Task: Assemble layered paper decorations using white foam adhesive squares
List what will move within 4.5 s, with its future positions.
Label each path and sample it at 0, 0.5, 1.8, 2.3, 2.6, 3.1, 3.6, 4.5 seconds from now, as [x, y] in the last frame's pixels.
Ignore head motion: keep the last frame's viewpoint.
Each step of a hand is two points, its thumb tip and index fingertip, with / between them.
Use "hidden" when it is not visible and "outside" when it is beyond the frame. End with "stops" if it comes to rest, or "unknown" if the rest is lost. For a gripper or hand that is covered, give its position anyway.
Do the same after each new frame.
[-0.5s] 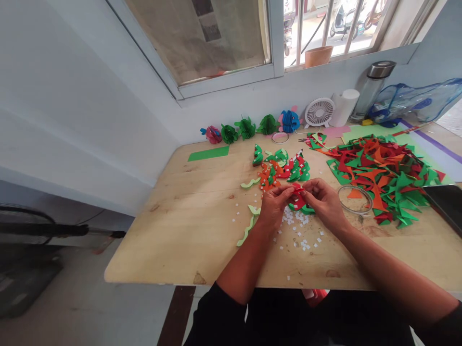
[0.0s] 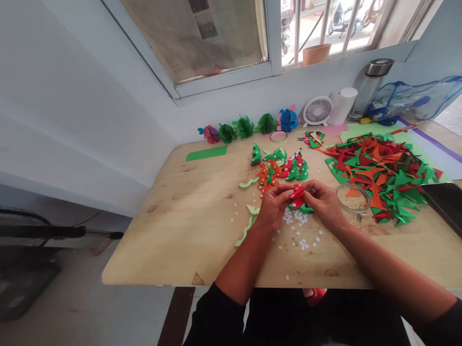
right hand: [298, 191]/[300, 193] [298, 193]/[295, 189] [299, 192]/[298, 194] [301, 193]/[298, 193] [302, 195]/[297, 194] [301, 191]/[296, 192] [298, 191]/[296, 196] [314, 185]/[308, 186]

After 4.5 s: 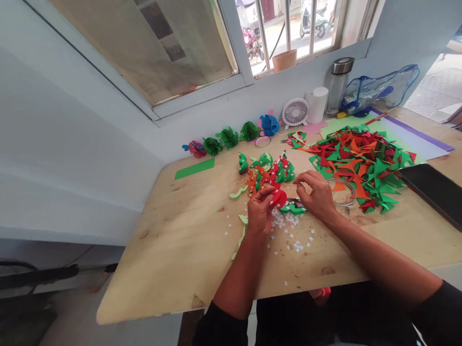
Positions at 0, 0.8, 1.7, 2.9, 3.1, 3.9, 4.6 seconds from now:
left hand: [277, 193]/[274, 189] [283, 198]/[278, 184] [285, 198]/[282, 185] [281, 196]/[279, 188] [281, 195]/[279, 188] [283, 194]/[282, 199] [278, 192]/[276, 191]
right hand: [299, 185]/[294, 187] [284, 192]/[284, 194] [283, 190]/[285, 193] [283, 192]/[283, 194] [283, 191]/[284, 194] [283, 193]/[283, 197] [283, 195]/[283, 201]

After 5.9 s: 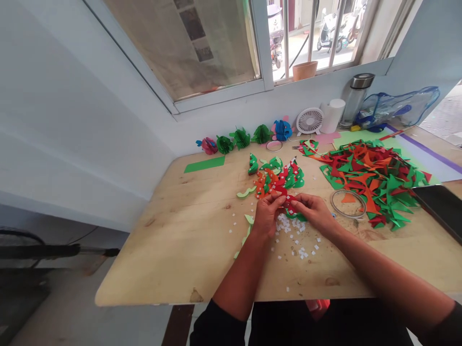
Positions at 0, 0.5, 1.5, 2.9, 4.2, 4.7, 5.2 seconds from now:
red wavy paper cutout with white foam squares: [286, 200] [291, 197] [293, 195] [295, 196] [296, 192] [296, 190] [297, 188]
left hand: [286, 197]/[283, 197] [290, 198]/[288, 199] [299, 206]/[294, 209] [293, 201]/[293, 203] [293, 202]/[295, 198] stops
right hand: [290, 202]/[291, 210] [294, 197]/[296, 206] [295, 197]/[295, 202] stops

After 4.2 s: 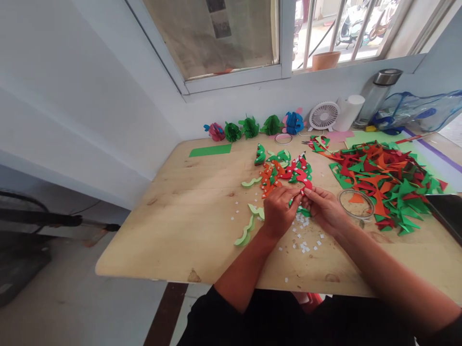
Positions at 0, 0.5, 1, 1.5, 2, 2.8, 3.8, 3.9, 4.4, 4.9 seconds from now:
red wavy paper cutout with white foam squares: [305, 185] [305, 184] [307, 181] [310, 178] [313, 177] [315, 179] [313, 178] [313, 177] [313, 175] [310, 177]
left hand: [300, 196]/[303, 192] [301, 194]/[304, 190] [299, 194]/[303, 191] [299, 195]/[304, 192] [302, 196]/[306, 192] [304, 196]/[307, 194] [299, 192]/[304, 192] [296, 190]/[300, 190] [293, 188]/[297, 198] [303, 193]/[302, 195]

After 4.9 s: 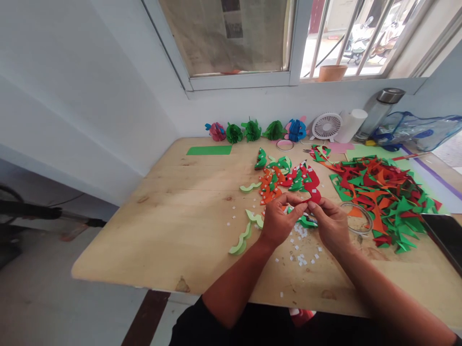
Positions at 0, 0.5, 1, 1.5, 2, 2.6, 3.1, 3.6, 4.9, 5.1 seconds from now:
red wavy paper cutout with white foam squares: [313, 189] [314, 190] [307, 191] [299, 199] [291, 205] [298, 219] [298, 222] [298, 222] [299, 215] [297, 214]
left hand: [305, 205]/[304, 207] [305, 201]/[303, 207] [306, 205]/[303, 203] [297, 200]/[294, 202] [291, 195]/[288, 197] [298, 207]/[300, 206] [297, 209]/[303, 209] [297, 209]/[304, 210] [302, 204]/[300, 206] [300, 204]/[300, 203]
right hand: [308, 205]/[306, 206] [309, 203]/[308, 209] [310, 202]/[305, 205] [303, 206]/[299, 212] [297, 210]/[293, 218] [301, 209]/[296, 203] [302, 208]/[298, 207] [302, 208]/[298, 207] [311, 205]/[307, 204] [302, 207]/[300, 215]

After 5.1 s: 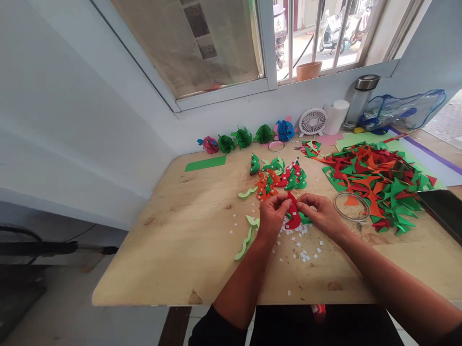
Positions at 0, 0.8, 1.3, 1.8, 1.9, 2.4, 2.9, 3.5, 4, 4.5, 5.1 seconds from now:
red wavy paper cutout with white foam squares: [292, 211] [294, 196] [294, 198] [294, 198] [294, 199] [291, 199] [298, 202] [299, 199] [310, 190] stops
left hand: [293, 201]/[294, 201] [292, 202]/[295, 199] [294, 201]/[296, 201] [294, 201]/[296, 202] [294, 201]/[295, 201] [292, 197]/[289, 197] [299, 202]/[297, 203] [304, 204]/[298, 208] [287, 198]/[289, 196] [280, 180]/[284, 179] [282, 180]/[281, 179]
right hand: [296, 204]/[296, 211] [297, 203]/[295, 203] [297, 204]/[293, 203] [299, 202]/[293, 202] [298, 203]/[292, 202] [307, 194]/[307, 205] [301, 198]/[297, 203] [301, 200]/[296, 201] [312, 189]/[311, 194] stops

